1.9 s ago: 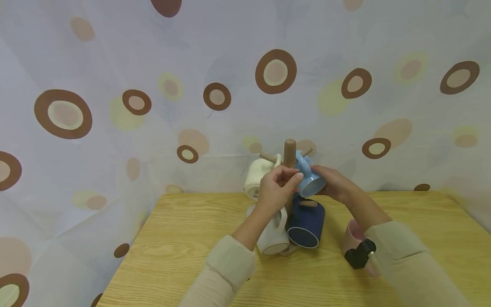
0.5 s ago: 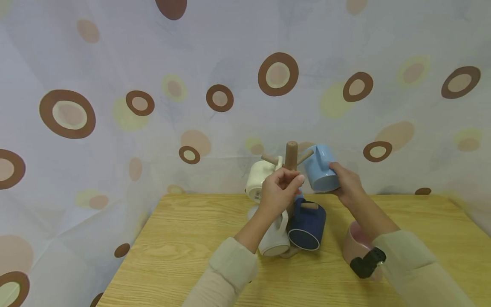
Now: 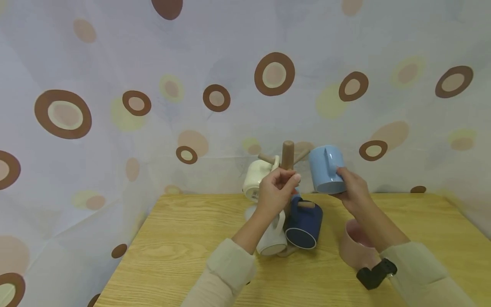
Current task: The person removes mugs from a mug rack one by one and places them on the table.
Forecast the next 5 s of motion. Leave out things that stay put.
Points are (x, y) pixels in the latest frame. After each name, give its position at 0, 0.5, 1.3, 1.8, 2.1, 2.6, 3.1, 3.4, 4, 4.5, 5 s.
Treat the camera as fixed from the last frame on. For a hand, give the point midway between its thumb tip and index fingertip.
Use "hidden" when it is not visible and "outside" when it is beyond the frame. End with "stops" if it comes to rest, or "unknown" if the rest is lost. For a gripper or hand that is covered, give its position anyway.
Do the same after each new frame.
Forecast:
light blue mug with white inside: (328, 170) (331, 176) (331, 189) (326, 200) (325, 202) (321, 207) (316, 215) (313, 219) (298, 227) (283, 233) (265, 233)
left hand: (301, 175) (302, 174) (301, 186) (326, 196) (327, 198) (328, 203) (324, 215) (323, 224) (309, 239) (291, 246) (271, 247)
right hand: (340, 167) (342, 176) (341, 188) (335, 199) (335, 202) (332, 207) (328, 215) (324, 217) (324, 207) (313, 178) (295, 174)

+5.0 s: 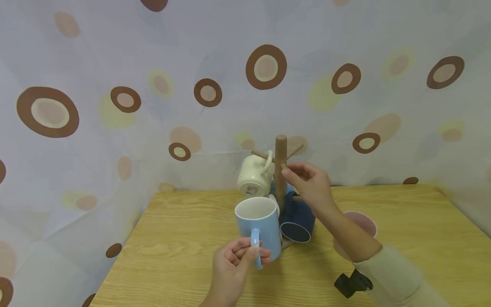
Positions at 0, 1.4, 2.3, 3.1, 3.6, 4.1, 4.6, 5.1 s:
light blue mug with white inside: (259, 228) (216, 233) (218, 234) (219, 232) (216, 235) (216, 236) stops
left hand: (265, 241) (227, 241) (228, 239) (228, 237) (223, 246) (220, 251) (218, 256) (217, 258)

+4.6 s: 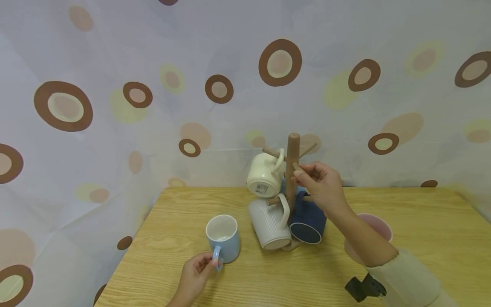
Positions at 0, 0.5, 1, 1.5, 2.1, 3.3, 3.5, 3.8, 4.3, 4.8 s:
left hand: (226, 254) (225, 257) (225, 257) (212, 238) (229, 210) (246, 181) (248, 176) (253, 169) (260, 166) (269, 169)

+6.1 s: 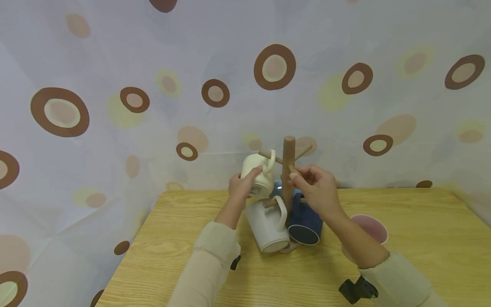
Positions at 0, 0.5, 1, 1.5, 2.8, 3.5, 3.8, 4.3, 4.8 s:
cream mug with twisted ring handle: (258, 175) (252, 170) (245, 169) (240, 174) (247, 189) (250, 195) (251, 195) (255, 198) (257, 200)
left hand: (260, 170) (252, 166) (246, 167) (241, 171) (246, 185) (249, 189) (252, 190) (255, 193) (258, 196)
right hand: (296, 172) (296, 173) (296, 172) (296, 172) (289, 185) (272, 196) (273, 200) (277, 204) (282, 209)

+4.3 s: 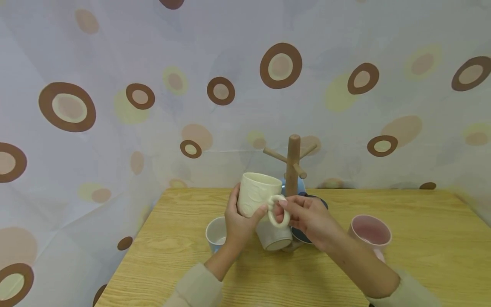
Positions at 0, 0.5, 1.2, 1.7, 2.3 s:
cream mug with twisted ring handle: (259, 196) (262, 198) (274, 210) (290, 217) (325, 218)
left hand: (259, 191) (262, 194) (264, 197) (267, 197) (279, 199)
right hand: (282, 202) (287, 207) (300, 222) (322, 232) (362, 234)

